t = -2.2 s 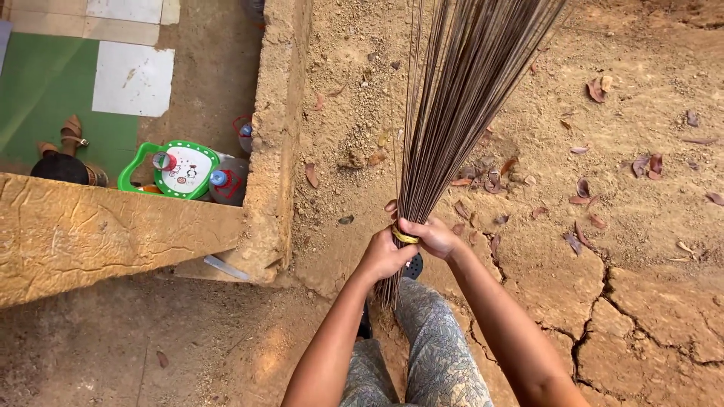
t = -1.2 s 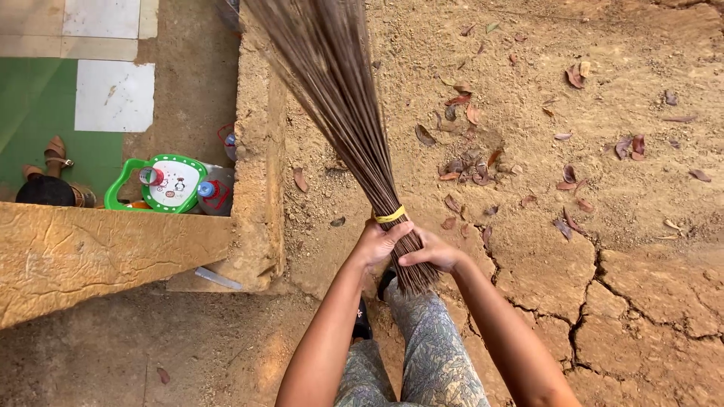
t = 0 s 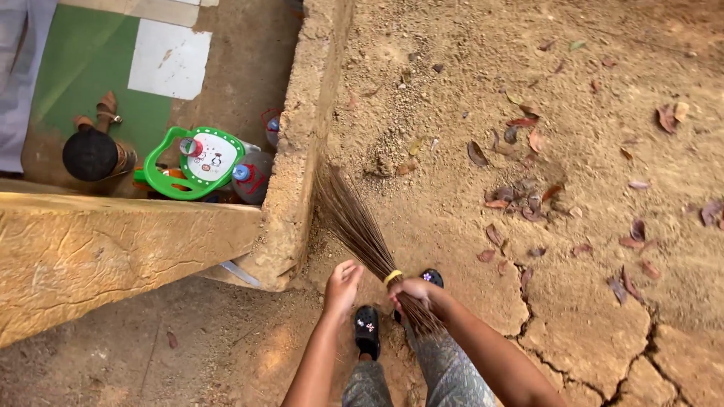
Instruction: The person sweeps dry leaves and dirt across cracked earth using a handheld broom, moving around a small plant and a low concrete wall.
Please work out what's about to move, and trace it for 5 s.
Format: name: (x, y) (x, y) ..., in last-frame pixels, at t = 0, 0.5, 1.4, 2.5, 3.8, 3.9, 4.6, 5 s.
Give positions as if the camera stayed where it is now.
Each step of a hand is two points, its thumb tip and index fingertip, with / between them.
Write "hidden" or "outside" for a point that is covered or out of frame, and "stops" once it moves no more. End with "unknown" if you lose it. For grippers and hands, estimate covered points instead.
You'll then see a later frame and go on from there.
stick broom with yellow band: (371, 246) (433, 241) (559, 167) (493, 190) (489, 154) (500, 147) (580, 207) outside
dark oval dry leaf: (476, 154) (476, 154) (476, 154) (520, 89) (506, 63) stops
left hand: (361, 266)/(351, 260) (358, 263)/(354, 259) (439, 191)/(435, 183) (483, 121)/(481, 117) (464, 104)/(461, 101) (471, 105)/(468, 102) (609, 174)/(604, 166) (708, 194)/(701, 180)
right hand: (388, 291)/(391, 292) (455, 282)/(456, 284) (534, 229)/(532, 230) (435, 212)/(442, 211) (448, 179)/(452, 182) (455, 181)/(464, 182) (537, 221)/(536, 223) (652, 324)/(651, 335)

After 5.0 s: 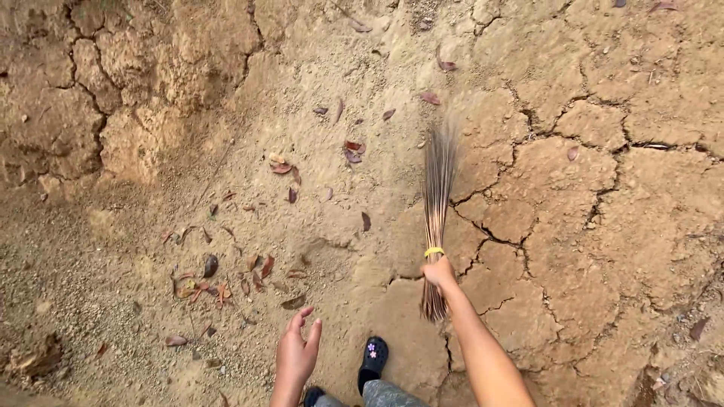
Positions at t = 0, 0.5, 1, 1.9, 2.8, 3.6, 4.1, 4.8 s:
stick broom with yellow band: (436, 220) (407, 185) (356, 160) (438, 37) outside outside outside outside
left hand: (317, 322)/(308, 309) (325, 254)/(318, 244) (294, 167)/(290, 158) (332, 81)/(330, 74) outside outside outside outside
right hand: (422, 270)/(432, 264) (413, 242)/(423, 231) (371, 208)/(385, 196) (432, 93)/(449, 84) outside outside outside outside

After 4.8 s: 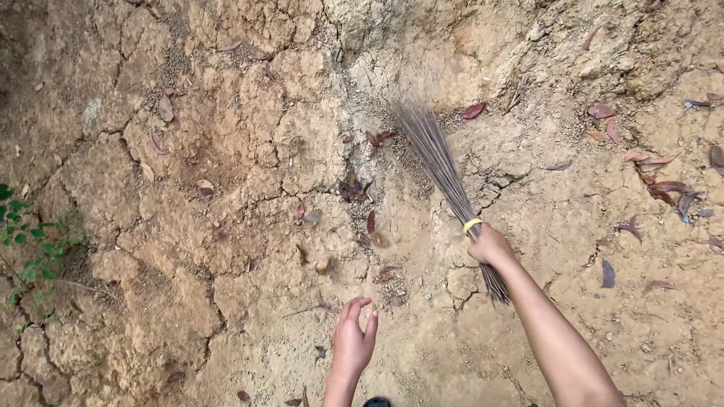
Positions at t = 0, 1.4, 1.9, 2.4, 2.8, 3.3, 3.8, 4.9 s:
stick broom with yellow band: (456, 197) (448, 215) (427, 265) (412, 370) outside outside outside outside
left hand: (373, 314)/(367, 301) (370, 322)/(364, 309) (364, 380)/(356, 365) outside outside outside outside outside
right hand: (476, 251)/(481, 242) (463, 266)/(469, 252) (465, 335)/(467, 305) outside outside outside outside outside

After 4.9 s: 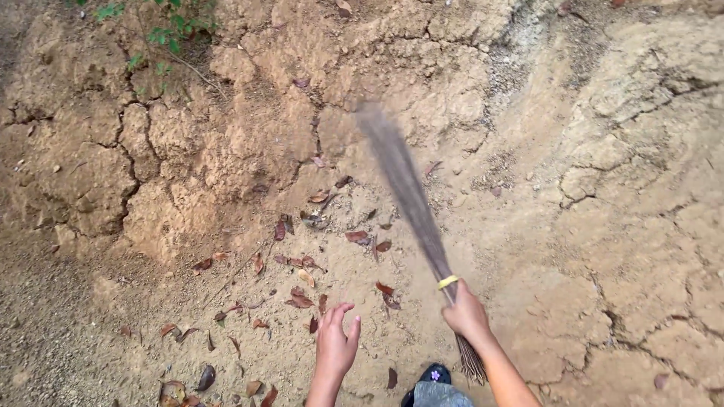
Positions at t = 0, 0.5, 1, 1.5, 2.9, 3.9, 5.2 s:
stick broom with yellow band: (428, 237) (446, 297) (453, 338) outside outside outside outside
left hand: (357, 318)/(350, 305) (353, 370)/(349, 354) outside/(347, 397) outside outside outside outside
right hand: (448, 309)/(459, 279) (461, 375)/(468, 353) outside/(478, 397) outside outside outside outside

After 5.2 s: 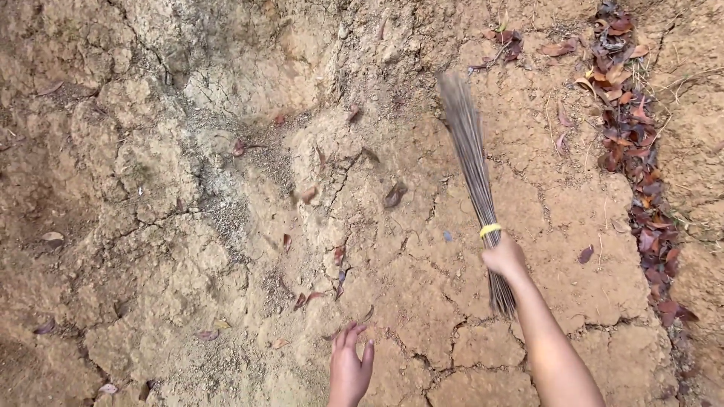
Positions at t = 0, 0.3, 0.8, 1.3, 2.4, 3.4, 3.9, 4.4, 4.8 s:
stick broom with yellow band: (481, 198) (425, 205) (432, 286) (471, 372) (311, 376) outside outside outside outside
left hand: (371, 343)/(363, 327) (377, 351)/(370, 332) (372, 381)/(364, 362) outside outside outside outside outside outside
right hand: (486, 257)/(494, 241) (446, 259)/(449, 245) (458, 359)/(460, 334) outside outside outside outside outside outside

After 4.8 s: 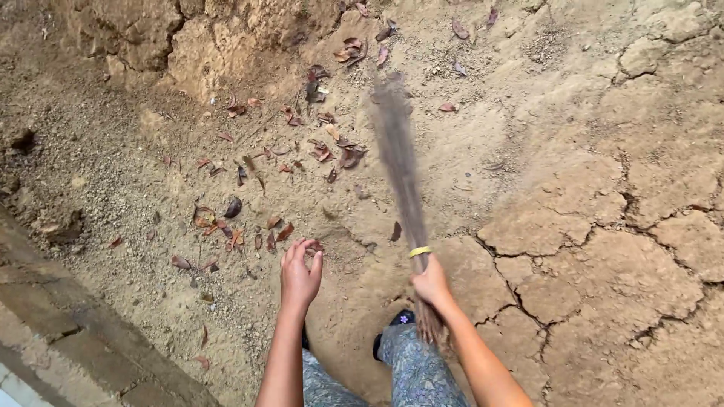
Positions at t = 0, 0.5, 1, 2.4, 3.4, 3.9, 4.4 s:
stick broom with yellow band: (409, 211) (361, 206) (407, 255) (304, 224) (465, 80) (431, 106) (384, 73)
left hand: (320, 252)/(313, 240) (267, 244)/(266, 233) (254, 258)/(256, 245) (208, 258)/(209, 244) (327, 111)/(325, 99) (317, 98)/(315, 88) (284, 112)/(279, 103)
right hand: (412, 275)/(423, 259) (360, 265)/(375, 249) (389, 303)/(403, 296) (293, 286)/(311, 270) (447, 122)/(465, 119) (410, 154)/(429, 144) (376, 126)/(394, 116)

